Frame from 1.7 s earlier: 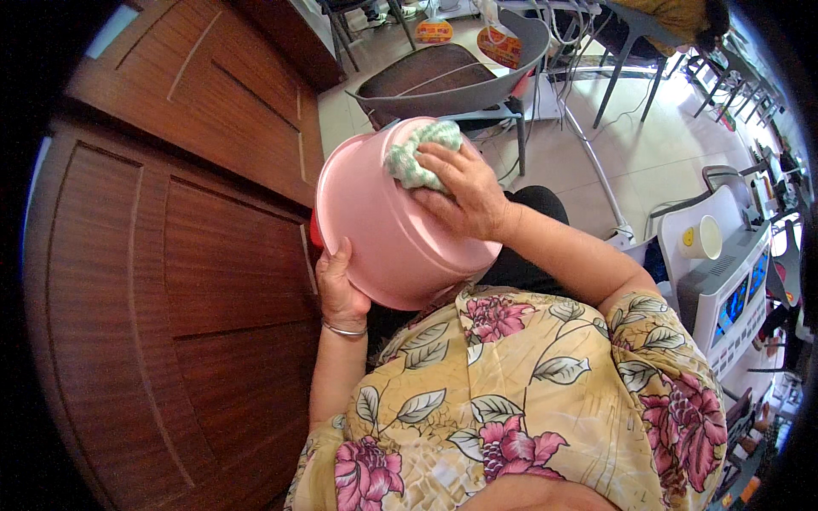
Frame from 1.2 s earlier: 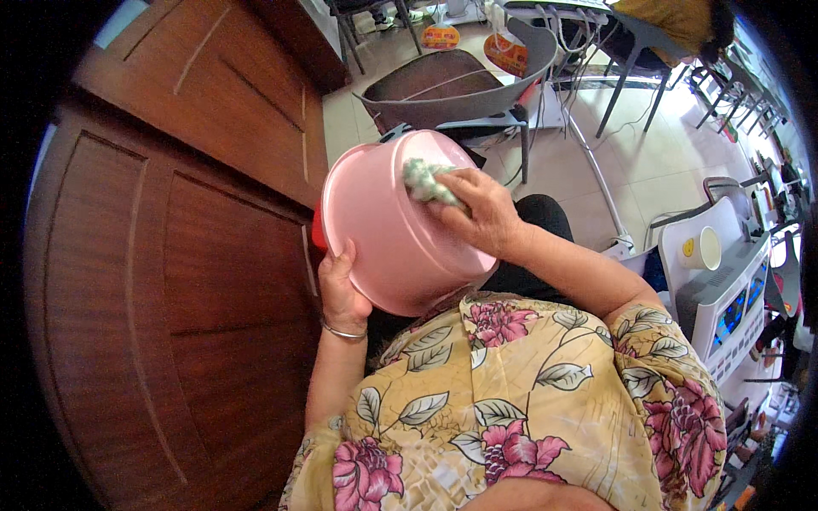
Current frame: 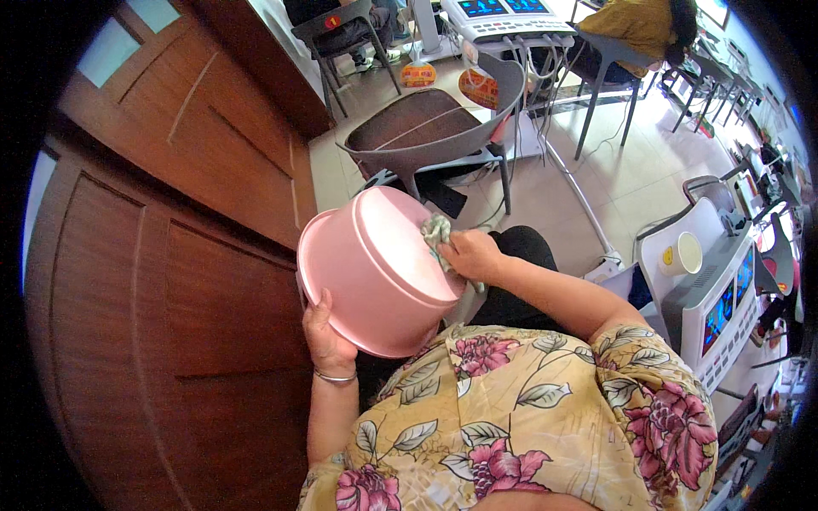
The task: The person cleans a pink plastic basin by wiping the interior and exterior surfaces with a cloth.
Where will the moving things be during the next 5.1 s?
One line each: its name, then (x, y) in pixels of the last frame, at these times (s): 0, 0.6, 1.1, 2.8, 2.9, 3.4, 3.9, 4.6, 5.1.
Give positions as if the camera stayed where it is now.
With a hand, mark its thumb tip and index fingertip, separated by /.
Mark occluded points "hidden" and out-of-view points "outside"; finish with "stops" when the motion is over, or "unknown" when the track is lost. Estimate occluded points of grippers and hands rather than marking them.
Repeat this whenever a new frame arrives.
pink plastic basin: (381, 271) (377, 278) (364, 269) (432, 249) (424, 250) (415, 272) (413, 270) (413, 268) (408, 267)
green and white cloth: (438, 238) (394, 223) (427, 265) hidden (481, 193) (439, 209) (421, 197) (417, 184) (401, 207)
left hand: (327, 291)/(331, 272) (347, 288)/(348, 267) (357, 292)/(353, 273) (400, 313)/(392, 292) (395, 301)/(382, 280) (377, 282)/(373, 281) (373, 291)/(371, 287) (370, 292)/(367, 289) (364, 295)/(364, 289)
right hand: (437, 247)/(454, 250) (409, 243)/(397, 222) (428, 258)/(434, 260) (471, 195)/(457, 201) (477, 197)/(464, 201) (452, 220)/(444, 221) (431, 221)/(422, 208) (428, 206)/(419, 197) (422, 224)/(405, 207)

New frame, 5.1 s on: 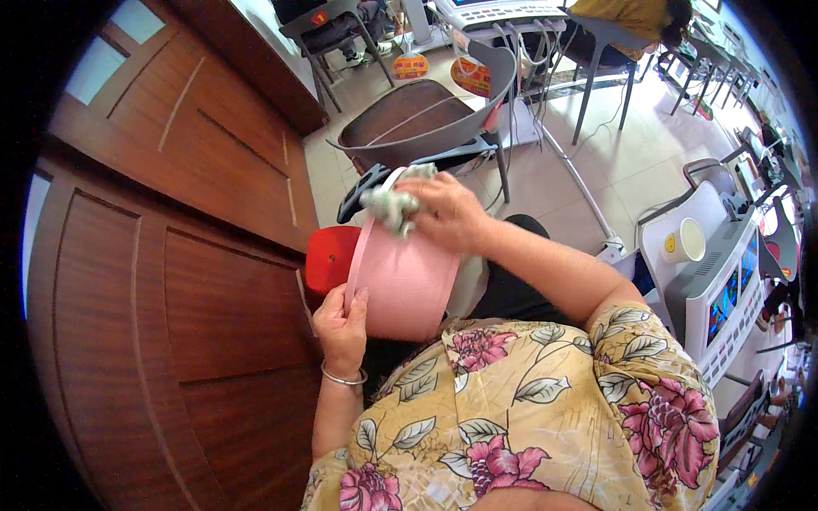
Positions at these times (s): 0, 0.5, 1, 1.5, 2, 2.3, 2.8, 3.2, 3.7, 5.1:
pink plastic basin: (404, 262) (410, 262) (398, 267) (408, 247) (423, 229) (433, 238) (418, 244) (409, 261) (411, 255) (386, 247)
green and white cloth: (395, 202) (442, 183) (386, 238) hidden hidden hidden (468, 168) (394, 244) (438, 162) hidden
left hand: (362, 292)/(361, 287) (361, 290)/(359, 290) (355, 296)/(355, 289) (342, 294)/(341, 291) (357, 294)/(357, 287) (379, 302)/(376, 293) (369, 277)/(369, 271) (371, 280)/(373, 275) (362, 291)/(361, 290) (312, 283)/(316, 269)
right hand: (417, 218)/(398, 201) (446, 208)/(443, 204) (401, 255)/(380, 237) (450, 206)/(438, 207) (469, 201)/(448, 202) (475, 182)/(456, 181) (473, 184)/(460, 186) (421, 272)/(395, 257) (441, 176)/(438, 181) (450, 231)/(447, 235)

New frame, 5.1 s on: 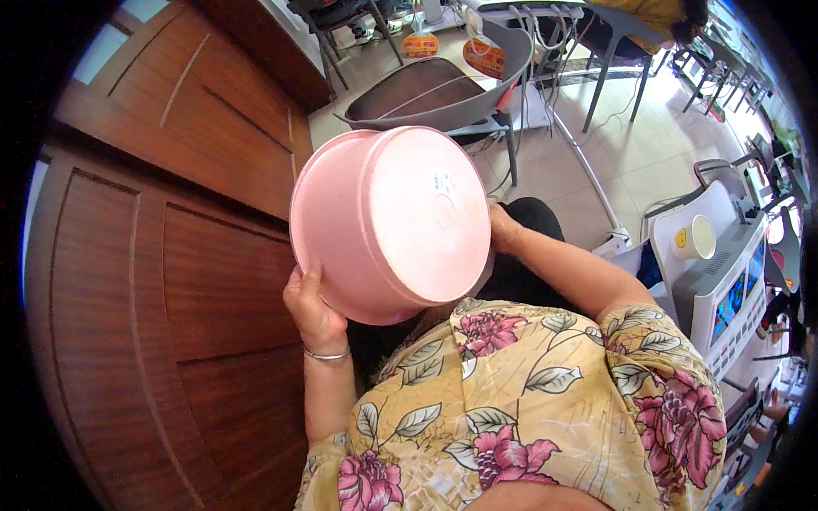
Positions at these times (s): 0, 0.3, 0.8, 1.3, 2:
pink plastic basin: (391, 224) (372, 214) (360, 218) (354, 234) (408, 241)
green and white cloth: hidden (438, 287) (451, 254) (411, 264) (394, 201)
left hand: (314, 259)/(318, 243) (304, 257)/(307, 239) (305, 260)/(308, 244) (323, 263)/(325, 250) (379, 273)/(381, 274)
right hand: (458, 210)/(454, 215) (436, 242)/(432, 241) (468, 255)/(458, 238) (419, 273)/(431, 254) (428, 219)/(407, 199)

